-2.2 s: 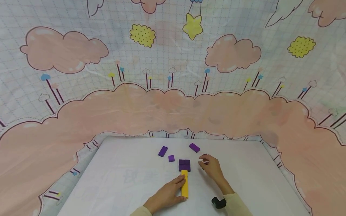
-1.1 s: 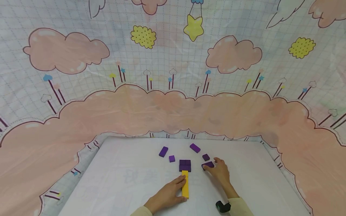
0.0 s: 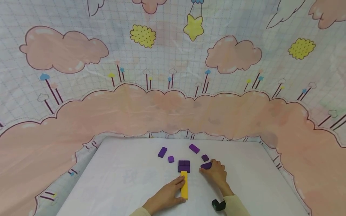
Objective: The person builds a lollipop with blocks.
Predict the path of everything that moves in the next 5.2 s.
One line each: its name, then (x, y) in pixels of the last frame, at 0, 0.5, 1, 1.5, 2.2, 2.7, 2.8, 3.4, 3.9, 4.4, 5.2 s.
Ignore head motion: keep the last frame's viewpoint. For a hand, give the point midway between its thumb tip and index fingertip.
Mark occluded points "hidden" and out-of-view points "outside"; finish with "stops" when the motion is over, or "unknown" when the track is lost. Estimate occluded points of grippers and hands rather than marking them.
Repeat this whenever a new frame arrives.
dark purple rectangular block: (207, 166) (207, 166) (208, 165) (204, 163) (199, 161) (196, 160) (196, 159) (193, 160) stops
right hand: (203, 166) (204, 166) (204, 165) (201, 163) (196, 162) (192, 160) (192, 160) (189, 160) stops

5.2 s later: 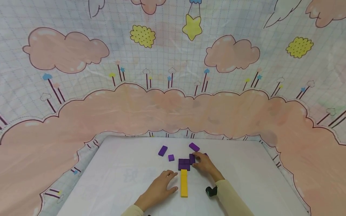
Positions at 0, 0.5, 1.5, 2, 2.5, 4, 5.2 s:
bright purple rectangular block: (163, 151) (163, 151) (163, 151) (163, 151) (162, 151) (161, 153) (162, 159)
left hand: (174, 180) (164, 166) (154, 152) (155, 151) (158, 150) (158, 153) (159, 159)

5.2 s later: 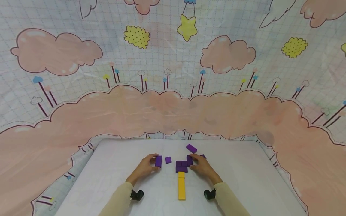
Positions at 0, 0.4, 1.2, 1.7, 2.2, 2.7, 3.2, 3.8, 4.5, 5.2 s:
bright purple rectangular block: (158, 161) (162, 166) (166, 166) (168, 166) (169, 163) (171, 161) stops
small bright purple square block: (168, 160) (168, 160) (169, 160) (170, 158) (172, 155) (173, 154) stops
left hand: (156, 162) (159, 166) (163, 167) (165, 167) (167, 164) (168, 161) stops

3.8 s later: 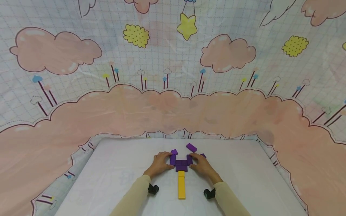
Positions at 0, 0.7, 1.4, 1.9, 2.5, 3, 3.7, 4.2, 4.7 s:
right hand: (186, 160) (186, 160) (186, 161) (187, 160) (190, 160) (188, 152) (179, 150) (174, 150) (172, 151)

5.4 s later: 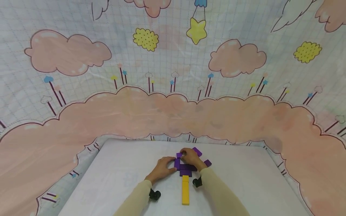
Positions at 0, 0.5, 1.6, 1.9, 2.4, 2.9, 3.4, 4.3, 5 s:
small bright purple square block: (180, 155) (181, 153) (183, 156) (184, 158) (183, 159) stops
right hand: (177, 155) (178, 152) (181, 155) (182, 157) (181, 159) (181, 159) (180, 160) (181, 160) (189, 158)

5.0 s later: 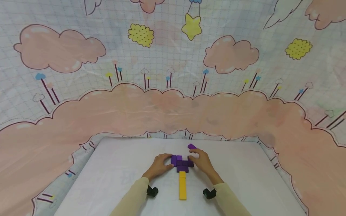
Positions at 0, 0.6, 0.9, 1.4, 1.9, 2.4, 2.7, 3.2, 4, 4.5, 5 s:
small dark purple square block: (204, 158) (204, 158) (204, 158) (204, 158) (204, 158) (204, 159) (204, 158) (205, 158) (204, 156) (201, 154) (196, 154)
right hand: (186, 154) (194, 154) (198, 155) (202, 155) (203, 158) (203, 159) (203, 159) (203, 159) (203, 156) (198, 154) (194, 154)

